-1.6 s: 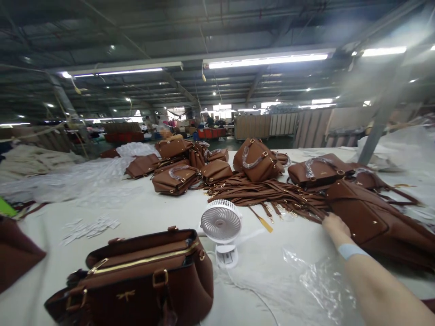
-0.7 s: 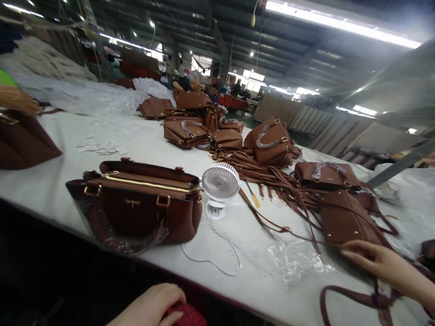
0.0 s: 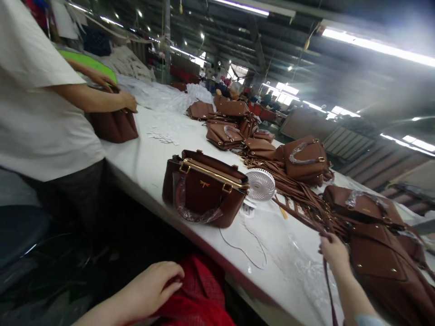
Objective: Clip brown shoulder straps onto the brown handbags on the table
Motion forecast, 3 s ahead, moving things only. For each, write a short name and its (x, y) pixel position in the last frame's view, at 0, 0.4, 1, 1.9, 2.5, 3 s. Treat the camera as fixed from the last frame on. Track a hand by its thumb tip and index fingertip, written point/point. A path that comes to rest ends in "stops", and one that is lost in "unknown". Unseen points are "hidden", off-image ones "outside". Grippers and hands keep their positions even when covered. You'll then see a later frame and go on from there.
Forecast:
brown shoulder strap with gold clasps: (322, 237) outside outside outside outside outside
left hand: (180, 284)/(185, 285) outside/(195, 289) outside outside outside outside
right hand: (323, 238)/(320, 235) outside outside outside/(179, 325) outside outside

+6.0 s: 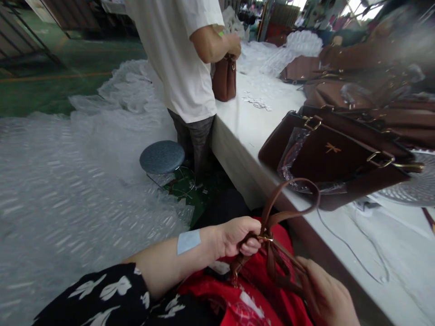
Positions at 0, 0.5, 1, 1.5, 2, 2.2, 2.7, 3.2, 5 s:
brown shoulder strap with gold clasps: (275, 237) (262, 239) (268, 240) (267, 256) (283, 240) (279, 242) stops
left hand: (260, 240)/(258, 239) (246, 227)/(242, 226) (249, 227)/(247, 229) (274, 252)/(277, 264) (273, 219)/(271, 217) (270, 221)/(268, 221) (255, 217)/(260, 218) (257, 216)/(263, 215) (250, 195)/(249, 200)

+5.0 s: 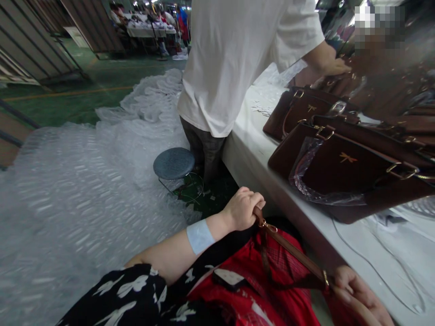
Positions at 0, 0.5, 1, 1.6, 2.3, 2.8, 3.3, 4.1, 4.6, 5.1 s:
brown shoulder strap with gold clasps: (292, 252) (291, 246) (295, 246) (293, 252) (267, 243) (262, 242) (258, 236) (264, 241) (267, 240) (276, 241)
left hand: (263, 202)/(261, 208) (255, 193)/(262, 186) (248, 203)/(251, 203) (249, 200)/(250, 206) (220, 211)/(217, 207) (247, 227)/(243, 223) (211, 201)/(210, 207) (227, 212)/(219, 215) (217, 218)/(220, 221) (253, 227)/(257, 219)

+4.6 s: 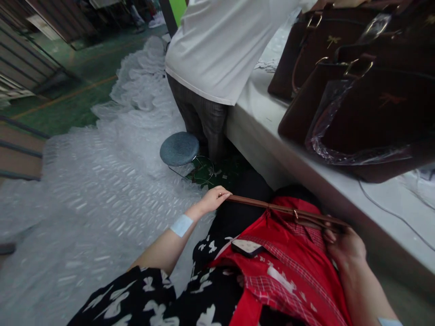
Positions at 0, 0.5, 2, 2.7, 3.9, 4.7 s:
brown shoulder strap with gold clasps: (282, 209) (292, 209) (266, 218) (277, 217) outside outside
brown handbag with gold dragonfly: (370, 113) (370, 113) (370, 113) (370, 113) (370, 113) (408, 112)
left hand: (229, 195)/(232, 197) (267, 199)/(270, 191) (262, 216)/(261, 215) (252, 206)/(253, 205) (378, 48)/(349, 73) (333, 64)/(326, 68)
right hand: (336, 225)/(330, 217) (339, 219)/(330, 218) (271, 224)/(270, 214) (299, 233)/(295, 224) outside outside

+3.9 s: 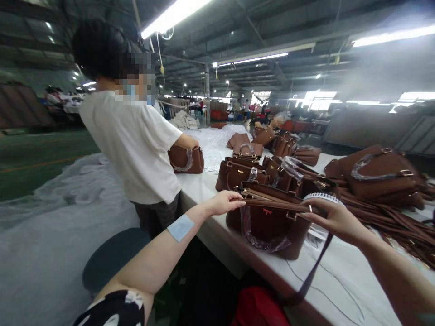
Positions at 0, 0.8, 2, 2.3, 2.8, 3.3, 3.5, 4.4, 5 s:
brown shoulder strap with gold clasps: (285, 206) (294, 204) (288, 203) (301, 205) (291, 205) (292, 206) (291, 205) (314, 243) (319, 263)
left hand: (247, 204)/(244, 207) (238, 200)/(237, 198) (233, 197)/(229, 204) (235, 195)/(229, 203) (230, 200)/(232, 201) (229, 201)/(231, 203) (228, 199)/(230, 203) (254, 224)/(252, 206) (241, 208)/(243, 200)
right hand: (303, 213)/(301, 206) (300, 208)/(296, 202) (233, 195)/(230, 197) (234, 195)/(230, 195) (233, 195)/(229, 197) (234, 196)/(231, 201) (234, 197)/(231, 201) (315, 227)/(307, 220) (310, 241)/(303, 240)

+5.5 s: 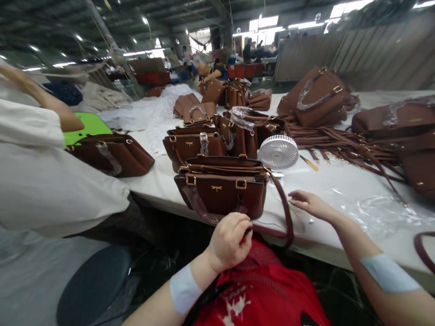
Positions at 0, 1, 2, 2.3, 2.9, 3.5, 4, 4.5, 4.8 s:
brown shoulder strap with gold clasps: (284, 201) (284, 201) (269, 202) (259, 211) (226, 230) (226, 230) hidden hidden hidden
brown handbag with gold dragonfly: (221, 190) (221, 190) (221, 190) (221, 190) (226, 195) (234, 192) (232, 197) stops
left hand: (248, 232)/(252, 228) (309, 217)/(305, 216) (288, 241)/(285, 240) (248, 247)/(250, 249) (168, 192)/(171, 188) (182, 173)/(188, 169) (174, 188)/(180, 184) (171, 185)/(174, 182) (183, 183)/(183, 188)
right hand: (292, 201)/(289, 199) (311, 205)/(299, 198) (307, 202)/(299, 198) (293, 228)/(277, 214) (207, 181)/(206, 183) (193, 151)/(194, 157) (182, 165)/(184, 171) (180, 176)/(184, 183) (181, 176)/(185, 182)

